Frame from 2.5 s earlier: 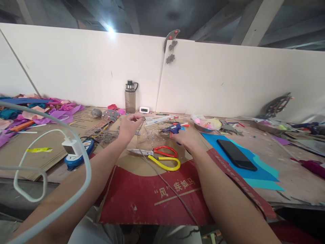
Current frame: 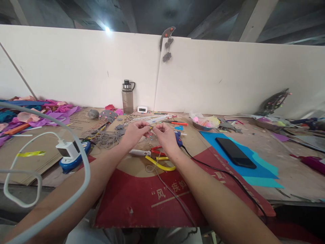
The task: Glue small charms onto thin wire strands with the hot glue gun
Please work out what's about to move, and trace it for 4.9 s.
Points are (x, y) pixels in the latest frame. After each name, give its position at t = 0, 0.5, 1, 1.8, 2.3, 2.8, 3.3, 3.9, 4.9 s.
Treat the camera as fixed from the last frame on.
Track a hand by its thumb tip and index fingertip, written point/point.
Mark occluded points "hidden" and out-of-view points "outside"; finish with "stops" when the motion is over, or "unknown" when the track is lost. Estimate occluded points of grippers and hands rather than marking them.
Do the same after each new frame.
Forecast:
thin grey strand with small yellow charm: (151, 127) (152, 129) (152, 130) (155, 129) (159, 126) (159, 127) (159, 127) (158, 127) (153, 130)
left hand: (152, 127)/(150, 128) (153, 129)/(151, 130) (152, 129)/(151, 130) (155, 129)/(154, 127) (150, 129)/(152, 129) (144, 122)/(142, 131) (151, 131)/(151, 130) (156, 133)/(156, 132) (155, 133)/(152, 135)
right hand: (153, 127)/(155, 129) (154, 130)/(155, 131) (154, 130)/(155, 132) (157, 128)/(159, 129) (161, 125)/(165, 127) (161, 126)/(164, 128) (160, 126)/(164, 128) (160, 126)/(163, 128) (155, 131)/(158, 131)

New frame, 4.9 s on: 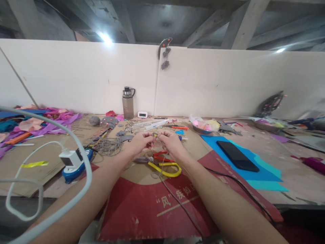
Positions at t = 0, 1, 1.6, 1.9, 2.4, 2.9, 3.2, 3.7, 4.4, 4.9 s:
thin grey strand with small yellow charm: (155, 136) (156, 135) (158, 133) (158, 133) (158, 133) (158, 133) (157, 134) (156, 137) (152, 134) (134, 127)
left hand: (157, 139)/(154, 141) (160, 139)/(156, 141) (154, 136)/(152, 146) (157, 141)/(155, 139) (153, 143)/(154, 140) (152, 141)/(150, 139) (155, 136)/(153, 135) (157, 136)/(155, 137) (151, 133)/(149, 134) (134, 123)/(133, 124)
right hand: (157, 137)/(160, 137) (158, 135)/(160, 136) (159, 133)/(163, 134) (160, 133)/(163, 135) (160, 133)/(163, 135) (160, 133)/(163, 135) (159, 133)/(162, 135) (157, 137)/(158, 138) (156, 135)/(157, 138) (141, 153)/(141, 159)

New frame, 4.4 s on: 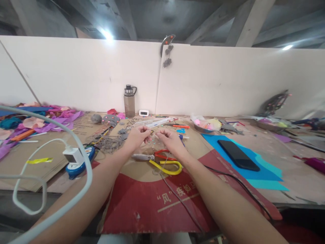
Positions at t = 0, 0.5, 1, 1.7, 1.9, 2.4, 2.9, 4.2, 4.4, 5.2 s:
blue hot glue gun: (180, 137) (180, 137) (180, 137) (171, 126) (167, 121) (166, 122) (161, 125) stops
thin grey strand with small yellow charm: (153, 132) (136, 125) (139, 122) (144, 121) (143, 121) (147, 123) (143, 121) stops
left hand: (152, 131)/(151, 132) (136, 121)/(134, 122) (140, 119)/(138, 119) (144, 120)/(143, 124) (143, 120)/(142, 123) (147, 122)/(145, 124) (143, 119)/(142, 123) stops
right hand: (157, 133)/(158, 136) (142, 150)/(142, 156) (173, 129)/(173, 133) unknown

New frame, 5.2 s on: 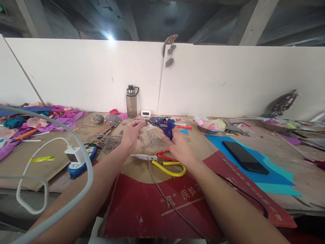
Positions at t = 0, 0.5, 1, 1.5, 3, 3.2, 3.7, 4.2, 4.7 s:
blue hot glue gun: (166, 125) (165, 125) (166, 124) (165, 124) (185, 140) stops
thin grey strand with small yellow charm: (146, 122) (146, 121) (146, 121) (146, 121) (152, 125) (155, 127) (157, 129) (160, 129) (160, 129)
left hand: (146, 121)/(145, 123) (146, 121)/(145, 123) (146, 121)/(145, 123) (147, 121)/(145, 123) (153, 124)/(150, 126) (156, 128)/(153, 128) (158, 128)/(155, 127) (161, 129)/(159, 129) (161, 129)/(159, 130)
right hand: (164, 134)/(163, 126) (163, 134)/(163, 127) (164, 134)/(163, 128) (164, 134)/(163, 129) (174, 130)/(177, 132) (159, 130)/(163, 127) (159, 131)/(161, 129) (163, 128)/(163, 131) (163, 127)/(163, 133)

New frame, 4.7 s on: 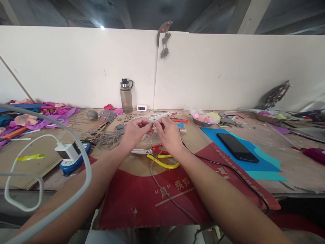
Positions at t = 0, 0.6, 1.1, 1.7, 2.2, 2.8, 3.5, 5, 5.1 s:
blue hot glue gun: (178, 133) (178, 133) (178, 133) (178, 133) (178, 133) (178, 133) hidden hidden (169, 114)
thin grey strand with small yellow charm: (154, 123) (151, 124) (150, 123) (154, 124) (151, 125) (151, 122) (154, 126) (138, 116) (137, 117)
left hand: (154, 124)/(153, 124) (151, 124)/(150, 124) (150, 123)/(149, 125) (152, 124)/(153, 125) (152, 123)/(150, 126) (150, 121)/(150, 123) (152, 124)/(153, 125) (138, 117)/(136, 119) (137, 117)/(135, 119)

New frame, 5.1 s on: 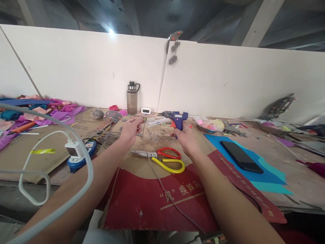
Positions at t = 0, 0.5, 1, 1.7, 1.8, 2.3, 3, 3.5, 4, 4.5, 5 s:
blue hot glue gun: (177, 118) (167, 122) (165, 123) (164, 124) (164, 124) (166, 123) (188, 137) stops
thin grey strand with small yellow charm: (145, 119) (145, 120) (145, 120) (145, 121) (145, 120) (145, 119) (152, 121) (155, 123) (157, 124) (157, 126) (160, 129)
left hand: (145, 119)/(142, 121) (145, 119)/(142, 121) (147, 119)/(144, 122) (147, 121)/(143, 123) (146, 120)/(143, 122) (145, 119)/(142, 121) (151, 121)/(150, 121) (154, 122)/(153, 122) (155, 125)/(154, 124) (158, 126)/(157, 126) (160, 131)/(161, 129)
right hand: (175, 129)/(174, 126) (163, 132)/(162, 126) (162, 132)/(161, 124) (161, 134)/(160, 127) (162, 133)/(161, 126) (162, 133)/(162, 127) (176, 126)/(179, 127) (157, 126)/(160, 124) (159, 123)/(160, 129) (161, 124)/(160, 125) (162, 129)/(162, 132)

